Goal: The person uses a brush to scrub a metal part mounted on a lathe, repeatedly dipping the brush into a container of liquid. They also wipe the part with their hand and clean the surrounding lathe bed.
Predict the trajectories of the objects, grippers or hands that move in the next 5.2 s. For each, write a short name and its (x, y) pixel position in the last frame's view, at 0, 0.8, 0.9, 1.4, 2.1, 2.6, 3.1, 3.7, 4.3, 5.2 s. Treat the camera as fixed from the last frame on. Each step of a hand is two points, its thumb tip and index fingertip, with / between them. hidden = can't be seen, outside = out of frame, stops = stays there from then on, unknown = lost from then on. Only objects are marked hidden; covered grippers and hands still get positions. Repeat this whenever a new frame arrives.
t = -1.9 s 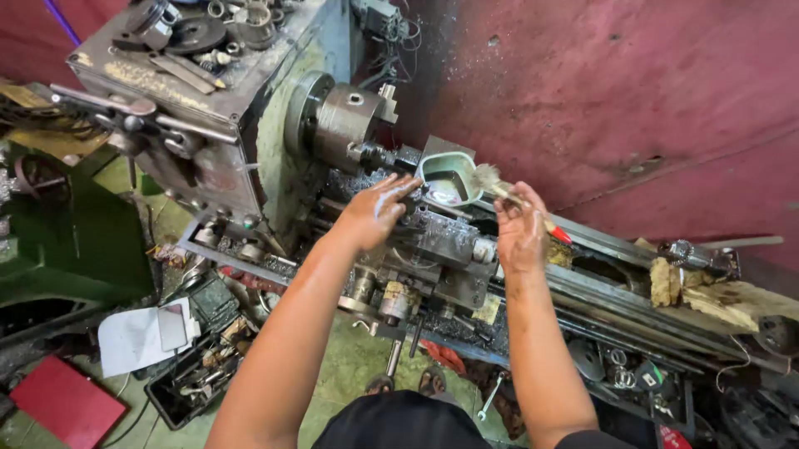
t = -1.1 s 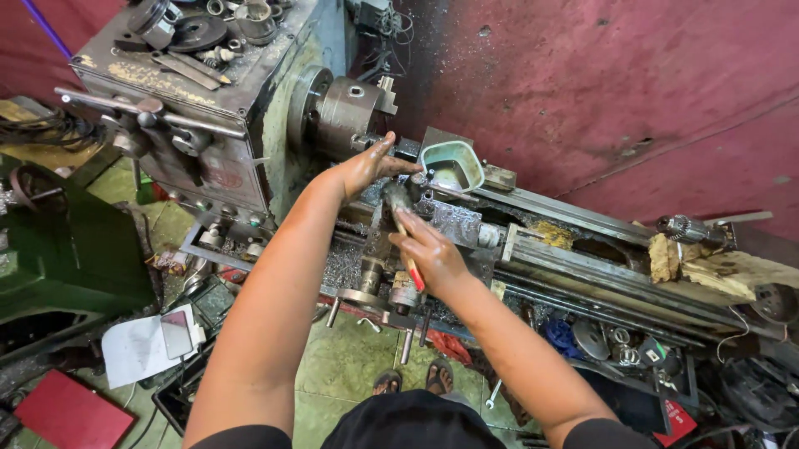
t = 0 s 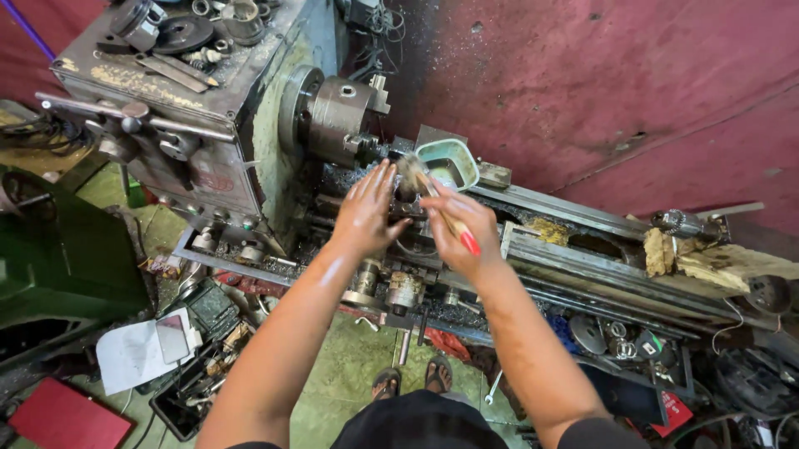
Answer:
paintbrush with red-tipped wooden handle: (441, 207) (507, 176) (508, 191) (496, 198) (490, 221) (480, 213) (482, 214) (441, 253) (430, 257) (467, 195)
left hand: (406, 225)/(394, 168) (436, 193)/(437, 188) (444, 193)/(435, 189) (455, 195)/(440, 186) (464, 198)/(449, 196) (468, 177)/(456, 183) (457, 155)/(456, 173) (400, 172)/(420, 172) (444, 155)/(431, 161) (441, 157)/(420, 174)
right hand: (433, 211)/(417, 208) (504, 174)/(499, 165) (501, 188)/(496, 179) (488, 197)/(486, 189) (479, 215)/(475, 208) (470, 205)/(468, 196) (478, 209)/(469, 203) (437, 251)/(427, 239) (426, 254)/(416, 249) (451, 202)/(440, 203)

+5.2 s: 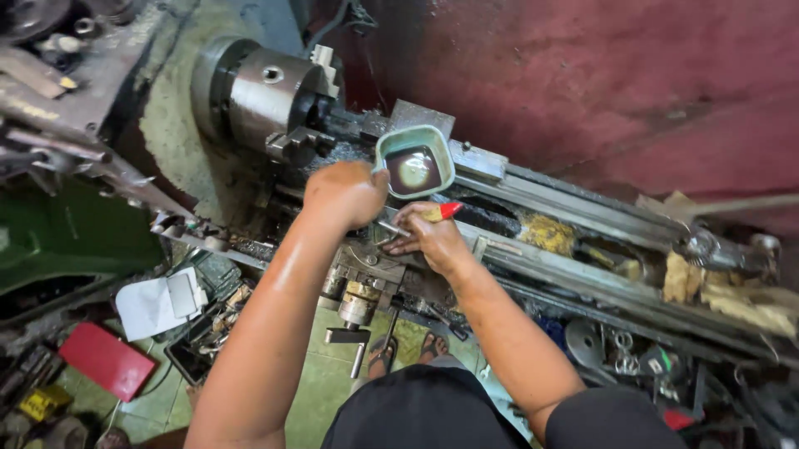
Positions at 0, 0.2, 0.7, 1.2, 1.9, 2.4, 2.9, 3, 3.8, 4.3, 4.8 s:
paintbrush with red-tipped wooden handle: (424, 213) (424, 204) (430, 175) (409, 145) (390, 152) (376, 109) (232, 126) (239, 150) (259, 73) (288, 79) (318, 113)
left hand: (384, 174)/(365, 188) (389, 173)/(366, 188) (389, 166)/(358, 182) (385, 162)/(361, 180) (375, 161)/(359, 168) (357, 161)/(347, 157) (364, 180)/(360, 183) (366, 180)/(362, 185) (369, 194)/(367, 191) (280, 133)/(291, 143) (293, 137)/(303, 151)
right hand: (404, 221)/(391, 222) (406, 214)/(394, 214) (416, 168)/(403, 171) (389, 153)/(376, 150) (379, 144)/(371, 139) (361, 114)/(359, 102) (233, 146)/(238, 138) (243, 162)/(249, 156) (257, 81)/(251, 72) (279, 88)/(266, 78) (313, 125)/(310, 122)

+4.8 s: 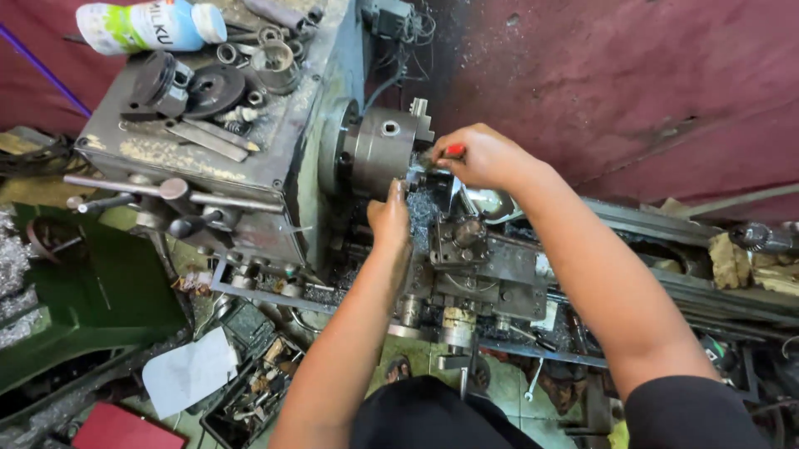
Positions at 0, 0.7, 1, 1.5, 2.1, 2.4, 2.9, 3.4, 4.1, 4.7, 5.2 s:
paintbrush with red-tipped wooden handle: (441, 155) (447, 197) (438, 168) (419, 208) (433, 196) (454, 179) (449, 302) (433, 310) (484, 328) (513, 332) (435, 343)
left hand: (405, 179)/(401, 192) (396, 209)/(389, 208) (381, 220)/(390, 221) (387, 227)/(395, 223) (381, 237)/(396, 230) (392, 227)/(405, 221) (369, 223)/(386, 218) (393, 223)/(400, 219) (496, 221)/(483, 199) (535, 230)/(505, 221) (525, 230)/(492, 230)
right hand: (437, 166)/(433, 163) (438, 199)/(436, 197) (430, 172)/(448, 177) (404, 220)/(405, 218) (425, 209)/(420, 205) (446, 186)/(440, 184) (448, 318)/(438, 310) (434, 319)/(424, 313) (477, 339)/(473, 323) (516, 336)/(510, 323) (418, 323)/(419, 313)

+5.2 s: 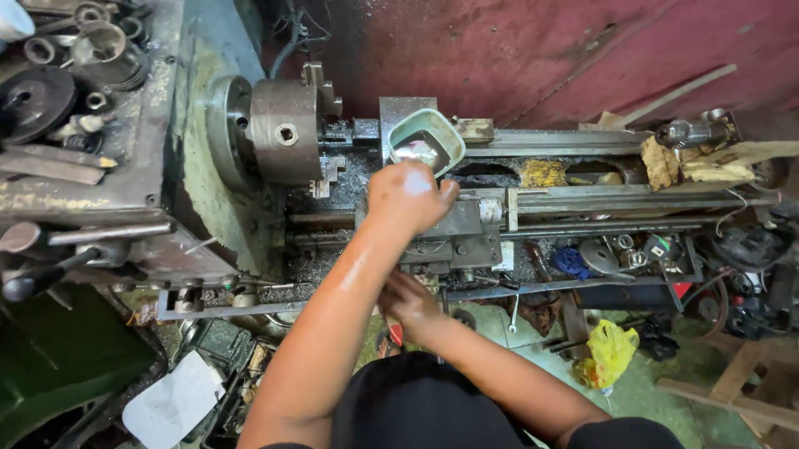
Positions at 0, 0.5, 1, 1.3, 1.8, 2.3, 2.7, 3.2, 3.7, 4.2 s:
paintbrush with red-tipped wooden handle: (393, 319) (446, 294) (431, 295) (425, 314) (398, 314) (372, 314) (353, 314) (324, 273) (334, 280) (331, 264)
left hand: (454, 186)/(424, 193) (452, 190)/(426, 200) (451, 190)/(425, 198) (449, 191)/(425, 199) (448, 191)/(431, 198) (401, 175)/(410, 168) (287, 273)/(300, 265) (340, 286)/(331, 279) (336, 262)/(356, 254) (433, 248)/(415, 233)
right hand: (373, 304)/(372, 294) (443, 299)/(439, 285) (437, 312)/(422, 292) (431, 328)/(414, 308) (375, 302)/(374, 296) (355, 285)/(358, 284) (354, 280)/(363, 280) (350, 269)/(349, 265) (337, 262)/(342, 260) (333, 278)/(339, 270)

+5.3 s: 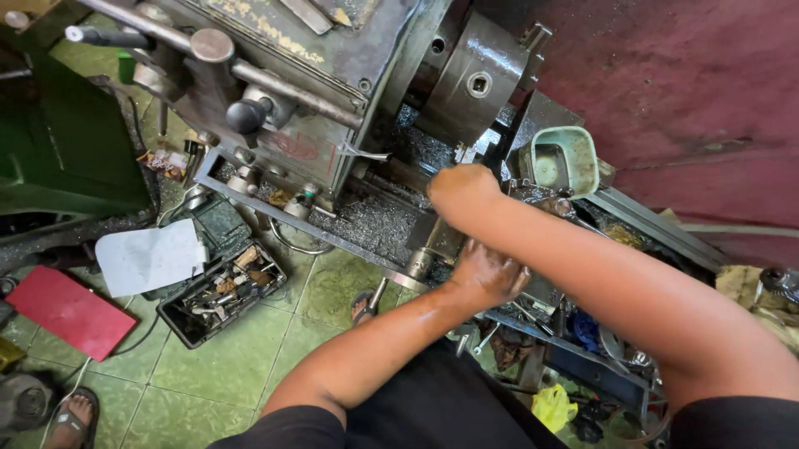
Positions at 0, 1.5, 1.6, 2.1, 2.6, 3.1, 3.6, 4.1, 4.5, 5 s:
paintbrush with red-tipped wooden handle: hidden (544, 137) (557, 132) (566, 107) (580, 121) (567, 126) (545, 134) (564, 127) (565, 133) (538, 152)
left hand: (534, 258)/(525, 251) (494, 212)/(469, 163) (474, 200)/(480, 172) (473, 210)/(475, 195) (488, 171)/(495, 155) (486, 174)/(491, 153) (482, 178)/(491, 167) (487, 185)/(484, 175) (499, 184)/(498, 154) (465, 186)/(482, 178)
right hand: (451, 198)/(449, 207) (546, 139)/(543, 132) (564, 132)/(556, 127) (574, 102)/(562, 106) (590, 112)/(576, 114) (572, 119)/(563, 120) (543, 132)/(535, 134) (570, 122)/(565, 117) (565, 129)/(559, 125) (542, 141)/(537, 145)

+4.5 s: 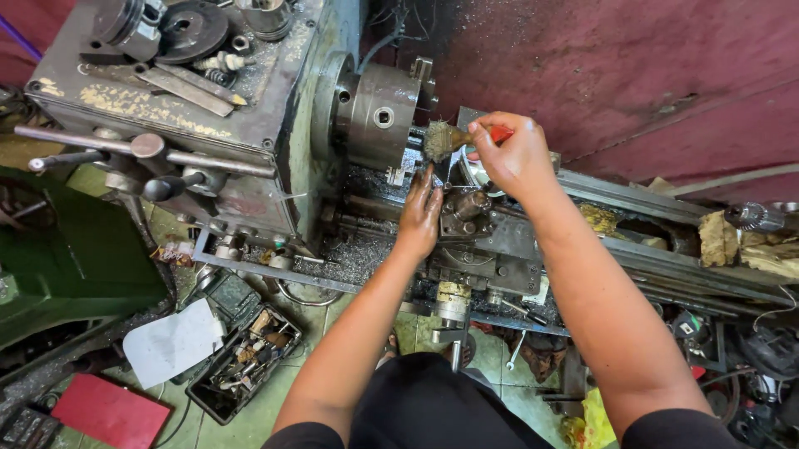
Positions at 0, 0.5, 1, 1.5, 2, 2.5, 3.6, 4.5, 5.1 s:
paintbrush with red-tipped wooden handle: (468, 137) (451, 159) (456, 131) (485, 116) (497, 115) (446, 166) (391, 186) (438, 104) (445, 141)
left hand: (436, 194)/(432, 169) (411, 204)/(427, 193) (405, 199)/(416, 184) (447, 194)/(433, 171) (490, 226)/(463, 165) (476, 266)/(444, 206) (417, 50)/(414, 44) (415, 11)/(428, 47) (419, 33)/(421, 28)
right hand: (466, 134)/(462, 133) (449, 149)/(449, 153) (456, 122)/(462, 128) (487, 104)/(483, 112) (503, 106)/(495, 115) (450, 175)/(445, 164) (415, 205)/(409, 213) (438, 139)/(432, 110) (460, 167)/(440, 153)

